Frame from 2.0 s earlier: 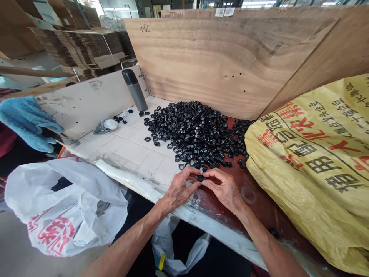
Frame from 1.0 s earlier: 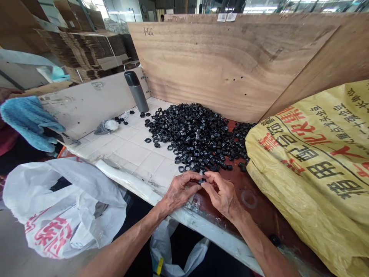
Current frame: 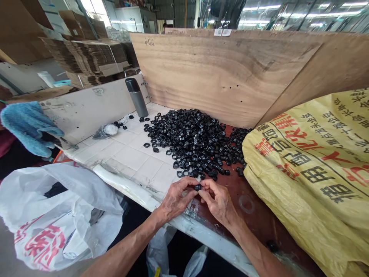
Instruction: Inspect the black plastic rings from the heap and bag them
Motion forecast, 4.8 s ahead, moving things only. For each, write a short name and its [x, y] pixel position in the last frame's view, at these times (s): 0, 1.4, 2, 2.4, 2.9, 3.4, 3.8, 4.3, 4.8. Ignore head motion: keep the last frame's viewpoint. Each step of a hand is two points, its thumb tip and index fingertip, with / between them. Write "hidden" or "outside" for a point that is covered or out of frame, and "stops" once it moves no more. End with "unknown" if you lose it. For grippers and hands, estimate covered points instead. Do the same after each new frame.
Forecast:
black plastic ring: [198, 187] [187, 217] hidden hidden hidden hidden hidden hidden hidden
black plastic ring: hidden [187, 186] [191, 186] [189, 185] [195, 187] stops
left hand: [196, 192]/[200, 185] [189, 188]/[192, 183] [190, 189]/[192, 183] [189, 188]/[188, 181] [194, 192]/[192, 185] [195, 195]/[196, 188] [195, 195]/[197, 188] [196, 194]/[196, 188] [193, 191]/[196, 187]
right hand: [201, 190]/[200, 188] [188, 221]/[188, 219] [200, 192]/[203, 188] [200, 193]/[200, 188] [199, 192]/[199, 187] [199, 191]/[198, 189] [199, 192]/[197, 193] [201, 191]/[196, 187] [199, 192]/[195, 187]

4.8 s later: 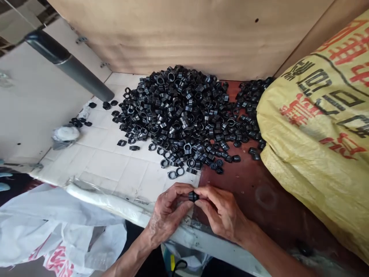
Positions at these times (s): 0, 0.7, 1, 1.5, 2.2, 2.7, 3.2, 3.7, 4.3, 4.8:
black plastic ring: [192, 196] [188, 206] [192, 208] [192, 210] [190, 203] hidden hidden hidden hidden hidden
black plastic ring: [195, 197] [192, 207] [196, 208] [196, 210] [192, 203] hidden hidden hidden hidden hidden
black plastic ring: hidden hidden hidden hidden hidden hidden [185, 190] [190, 201] [191, 204] [194, 205]
black plastic ring: hidden hidden hidden hidden hidden [223, 175] [207, 191] [202, 200] stops
left hand: [192, 203]/[195, 194] [190, 223]/[193, 206] [199, 228]/[197, 205] [196, 223]/[196, 204] [190, 211]/[196, 202] [183, 236]/[183, 232] [184, 194]/[187, 187] [191, 207]/[193, 198] [196, 215]/[192, 198] [196, 219]/[193, 202]
right hand: [200, 201]/[193, 195] [197, 211]/[194, 205] [201, 210]/[201, 214] [201, 213]/[199, 210] [194, 205]/[198, 204] [220, 176]/[220, 169] [207, 193]/[200, 189] [202, 203]/[197, 196] [202, 207]/[200, 197] [196, 210]/[200, 206]

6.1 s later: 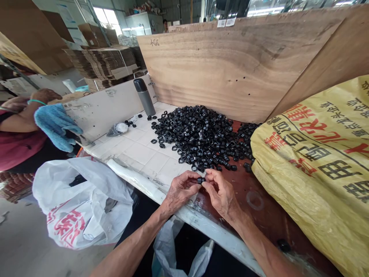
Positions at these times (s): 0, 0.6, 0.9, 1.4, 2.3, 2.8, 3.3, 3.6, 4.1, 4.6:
black plastic ring: [199, 180] [200, 182] [200, 181] [199, 179] [200, 181] [200, 179] [200, 184] [196, 193] hidden hidden
black plastic ring: [203, 179] [202, 182] [201, 181] [201, 179] [202, 181] [202, 180] [201, 184] [197, 193] hidden hidden
right hand: [206, 183]/[205, 174] [208, 182]/[201, 180] [205, 181]/[202, 182] [204, 183]/[205, 187] [204, 184]/[203, 184] [203, 182]/[202, 184] [198, 177]/[202, 186] [259, 220]/[258, 214] [248, 221]/[243, 216] [212, 189]/[210, 184]

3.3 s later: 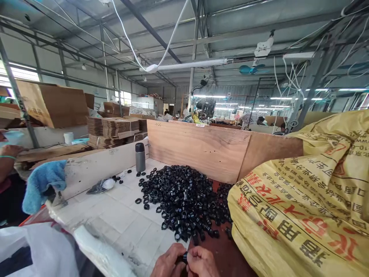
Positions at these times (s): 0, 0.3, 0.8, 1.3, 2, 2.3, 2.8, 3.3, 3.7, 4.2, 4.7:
black plastic ring: [184, 257] [181, 271] hidden hidden hidden hidden hidden hidden hidden hidden hidden
black plastic ring: [186, 257] [182, 272] hidden hidden hidden hidden hidden hidden hidden hidden hidden
black plastic ring: hidden hidden hidden [198, 253] [190, 240] [189, 240] [189, 239] [189, 240] stops
right hand: [183, 246]/[187, 261] outside outside [197, 263]/[195, 256] [191, 242]/[189, 236] [192, 242]/[189, 237] [192, 238]/[189, 246] [191, 240]/[190, 242] [193, 236]/[192, 250] [191, 241]/[189, 243] [192, 239]/[191, 244]

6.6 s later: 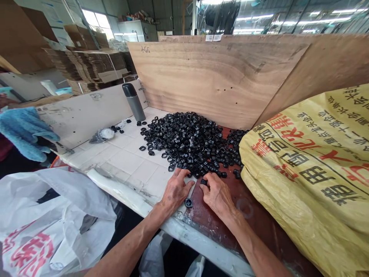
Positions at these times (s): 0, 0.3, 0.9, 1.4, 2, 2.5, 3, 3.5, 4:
black plastic ring: [204, 182] [202, 182] [196, 180] stops
left hand: [192, 181]/[192, 175] [191, 182]/[193, 183] [194, 183]/[193, 178] stops
right hand: [205, 184]/[203, 182] [202, 186]/[200, 180] [197, 184]/[196, 179] [200, 183]/[195, 178] [199, 183]/[196, 179] [197, 183]/[194, 180] [199, 181]/[197, 185] [198, 181]/[201, 193] [197, 183]/[196, 184]

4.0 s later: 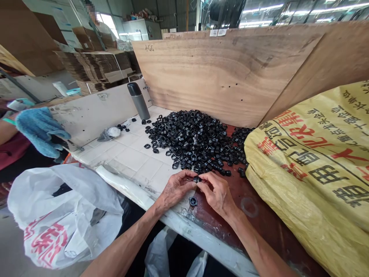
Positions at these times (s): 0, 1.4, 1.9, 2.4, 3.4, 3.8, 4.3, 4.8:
black plastic ring: [197, 179] [197, 180] [195, 183] [197, 187] [215, 220] stops
left hand: [198, 183]/[197, 177] [199, 184]/[198, 179] [195, 188]/[194, 181] [192, 192]/[196, 189] [196, 182]/[199, 173] [196, 182]/[197, 172] [199, 182]/[199, 173] [199, 181]/[200, 174]
right hand: [200, 181]/[199, 181] [201, 179]/[198, 182] [197, 183]/[196, 189] [196, 187]/[196, 195] [206, 181]/[206, 177] [203, 179]/[204, 177] [203, 179]/[203, 175] [203, 179]/[202, 173]

